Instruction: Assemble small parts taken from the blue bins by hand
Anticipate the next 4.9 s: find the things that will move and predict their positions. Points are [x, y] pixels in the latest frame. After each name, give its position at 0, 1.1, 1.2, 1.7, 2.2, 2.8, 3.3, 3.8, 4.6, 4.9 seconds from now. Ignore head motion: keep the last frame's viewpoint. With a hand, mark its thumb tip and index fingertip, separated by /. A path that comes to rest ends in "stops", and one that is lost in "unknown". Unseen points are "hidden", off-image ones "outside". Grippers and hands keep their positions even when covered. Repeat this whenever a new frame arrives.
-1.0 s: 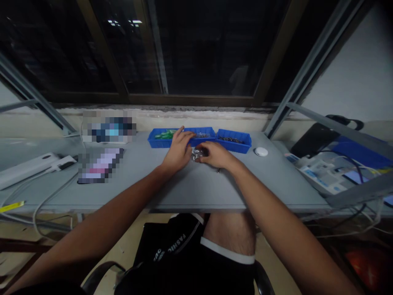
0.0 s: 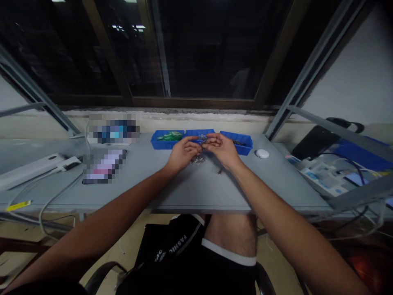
small metal part: hidden [217, 164] [217, 164] [217, 164] [214, 161] [210, 157] [211, 153] [211, 149] [206, 149] [206, 148]
left hand: [202, 150]/[198, 140] [202, 152]/[201, 143] [202, 151]/[201, 144] [203, 149]/[204, 148] [196, 140]/[193, 140] [201, 146]/[197, 142] [202, 150]/[199, 145] [202, 152]/[198, 148] stops
right hand: [203, 146]/[206, 137] [202, 149]/[206, 144] [202, 148]/[206, 143] [205, 149]/[207, 153] [218, 166]/[215, 164] [216, 161]/[211, 162] [216, 158]/[212, 156] [216, 151]/[213, 149] [208, 154]/[206, 150] [209, 153]/[207, 149]

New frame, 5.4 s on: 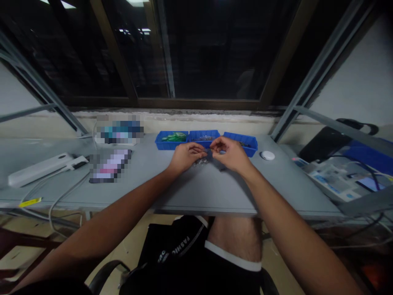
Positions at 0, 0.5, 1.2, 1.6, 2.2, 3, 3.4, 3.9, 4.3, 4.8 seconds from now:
small clear plastic parts bag: [208, 152] [207, 151] [208, 148] [207, 150] [203, 149] [207, 148] [207, 143] [203, 140] hidden hidden
left hand: [207, 155]/[203, 151] [208, 156]/[205, 152] [207, 154]/[203, 149] [208, 154]/[204, 149] [205, 148]/[204, 145] [206, 149]/[205, 148] [200, 144]/[198, 139] [198, 145]/[197, 141] [197, 145]/[198, 141] [204, 149]/[202, 142]
right hand: [213, 153]/[211, 148] [210, 152]/[209, 148] [213, 144]/[217, 139] [207, 148]/[210, 144] [208, 150]/[203, 145] [208, 151]/[209, 143] [213, 143]/[215, 137] [211, 146]/[208, 145] [204, 159]/[200, 154] [209, 147]/[208, 148]

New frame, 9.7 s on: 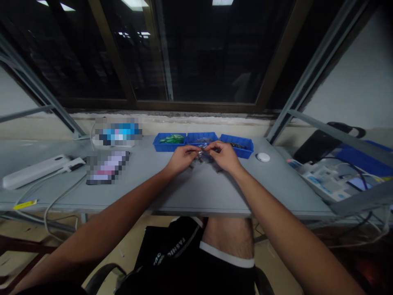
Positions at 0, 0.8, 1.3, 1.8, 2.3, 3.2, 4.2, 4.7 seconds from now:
small clear plastic parts bag: [203, 152] [202, 153] [202, 152] [202, 150] [199, 142] hidden hidden hidden
left hand: [200, 153]/[202, 151] [200, 153]/[199, 150] [203, 154]/[202, 151] [199, 149]/[199, 148] [191, 143]/[192, 142] [198, 149]/[199, 143] [201, 149]/[200, 145] [198, 149]/[201, 148]
right hand: [210, 151]/[205, 150] [208, 151]/[206, 148] [208, 152]/[203, 152] [204, 151]/[205, 145] [208, 145]/[203, 141] [210, 146]/[209, 147] [207, 147]/[209, 143] [209, 149]/[205, 146]

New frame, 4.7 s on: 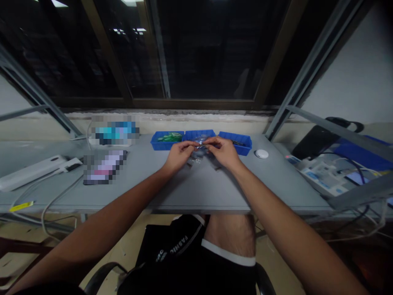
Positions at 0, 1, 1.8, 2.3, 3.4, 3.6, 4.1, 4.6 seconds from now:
small clear plastic parts bag: hidden hidden hidden [197, 159] [196, 156] [198, 150] [200, 147] [201, 147]
left hand: [196, 147]/[200, 146] [195, 148]/[199, 147] [197, 149]/[198, 148] [199, 150]/[198, 149] [191, 142]/[199, 139] [195, 142]/[199, 139] [200, 146]/[196, 141] [204, 150]/[201, 147]
right hand: [207, 147]/[204, 144] [209, 148]/[204, 147] [209, 149]/[204, 148] [204, 149]/[202, 147] [201, 158]/[198, 156] [204, 151]/[201, 149] [204, 150]/[205, 140] [203, 145]/[203, 145]

